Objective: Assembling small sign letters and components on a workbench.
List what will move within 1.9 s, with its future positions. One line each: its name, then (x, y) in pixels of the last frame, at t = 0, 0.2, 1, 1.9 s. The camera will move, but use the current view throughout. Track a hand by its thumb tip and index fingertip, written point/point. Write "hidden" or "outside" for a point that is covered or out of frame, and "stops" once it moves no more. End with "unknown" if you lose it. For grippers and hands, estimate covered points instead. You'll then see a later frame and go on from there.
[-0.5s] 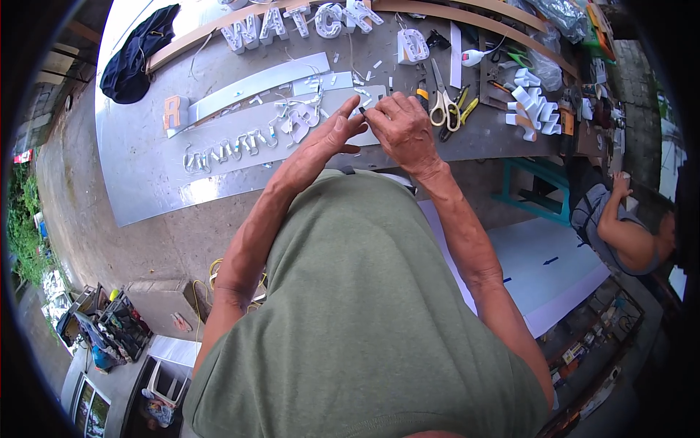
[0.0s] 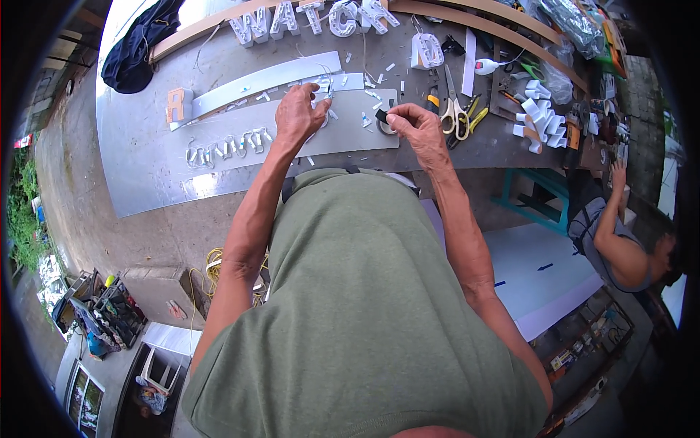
small piece of black tape: (382, 115) (374, 110) (356, 91) (338, 104)
thin white wire lead: (329, 88) (329, 90) (338, 89) (329, 102)
left hand: (327, 101)/(315, 87) (332, 102)/(324, 91) (338, 97)/(333, 89) (337, 119)/(334, 119)
right hand: (388, 118)/(387, 116) (383, 112)/(379, 110) (361, 91)/(357, 89) (348, 104)/(343, 102)

